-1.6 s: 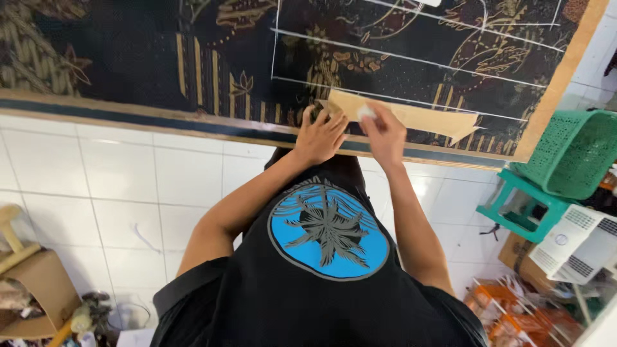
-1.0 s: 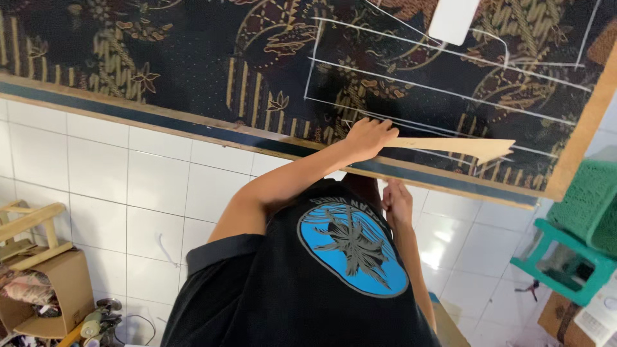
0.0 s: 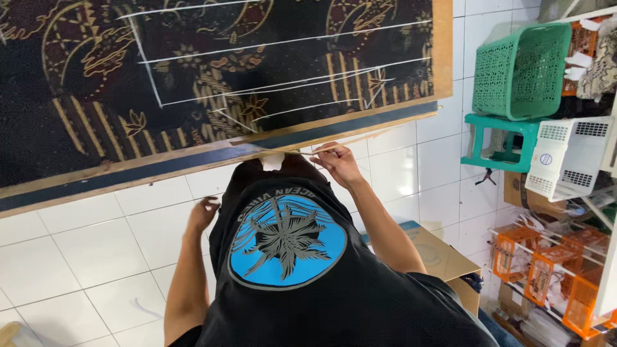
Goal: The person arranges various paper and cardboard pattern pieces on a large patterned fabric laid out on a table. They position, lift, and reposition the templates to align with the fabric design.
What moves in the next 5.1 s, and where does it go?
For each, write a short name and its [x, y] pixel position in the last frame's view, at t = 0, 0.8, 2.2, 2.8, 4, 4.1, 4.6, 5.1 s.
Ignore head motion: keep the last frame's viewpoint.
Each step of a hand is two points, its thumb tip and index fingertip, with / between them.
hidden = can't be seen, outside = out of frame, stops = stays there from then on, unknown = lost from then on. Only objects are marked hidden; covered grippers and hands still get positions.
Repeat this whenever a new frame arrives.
tan cardboard collar template: [307, 152] [400, 155] outside hidden hidden hidden hidden hidden
left hand: [221, 199]/[219, 193] [266, 176]/[266, 169] [259, 196]/[263, 198] [279, 156]/[277, 160] [268, 179]/[265, 172] stops
right hand: [322, 154]/[321, 151] [398, 156]/[395, 155] [333, 102]/[332, 103] [372, 164]/[376, 173] [361, 162]/[365, 170] stops

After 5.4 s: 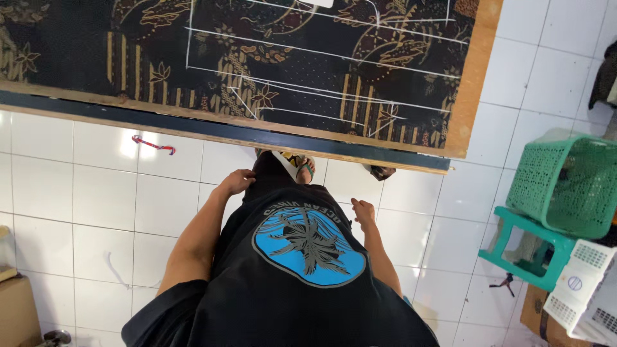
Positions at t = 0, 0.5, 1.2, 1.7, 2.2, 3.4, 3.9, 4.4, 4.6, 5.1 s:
left hand: [256, 179]/[257, 172] [259, 182]/[257, 174] [262, 183]/[255, 178] [262, 184]/[255, 177] [262, 185]/[256, 179] [257, 186]/[252, 182] [263, 187]/[257, 181] [262, 188]/[258, 180] [258, 178]/[255, 171] [227, 115]/[207, 91]
right hand: [350, 197]/[351, 208] [354, 200]/[353, 210] [351, 203]/[353, 206] [353, 202]/[354, 207] [354, 203]/[354, 207] [348, 190]/[353, 193] [343, 193]/[347, 196] [380, 148]/[398, 144] [391, 133]/[411, 125] [391, 135]/[411, 129]

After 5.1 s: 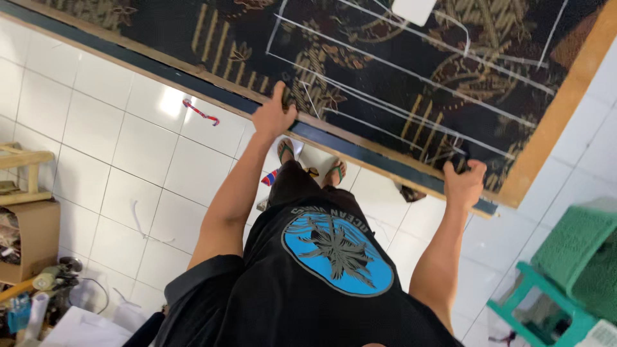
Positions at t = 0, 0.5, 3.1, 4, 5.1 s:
left hand: [294, 106]/[281, 79] [270, 170]/[268, 165] unknown
right hand: [449, 165]/[471, 164] [362, 157]/[369, 160] outside outside outside

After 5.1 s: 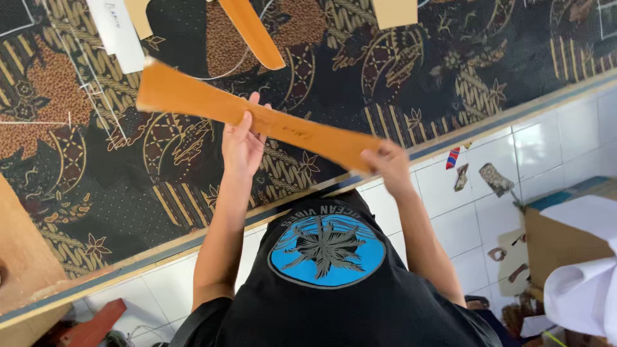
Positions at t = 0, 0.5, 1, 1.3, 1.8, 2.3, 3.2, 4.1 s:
orange collar template with flared ends and tan back: [262, 121] [358, 84] [507, 131] [479, 148] [443, 149] [462, 200] [554, 156] [540, 141]
left hand: [247, 116]/[242, 100] [311, 116]/[313, 109] [391, 163]/[395, 152] [320, 175]/[316, 166] [267, 138]/[262, 126] [288, 128]/[291, 137] [384, 176]/[378, 177] [385, 178]/[379, 177]
right hand: [363, 156]/[367, 158] [364, 173]/[359, 162] [484, 87]/[480, 85] [514, 87]/[510, 89] [501, 98]/[490, 103] [478, 119]/[457, 129] [397, 189]/[395, 183] [397, 187]/[398, 182]

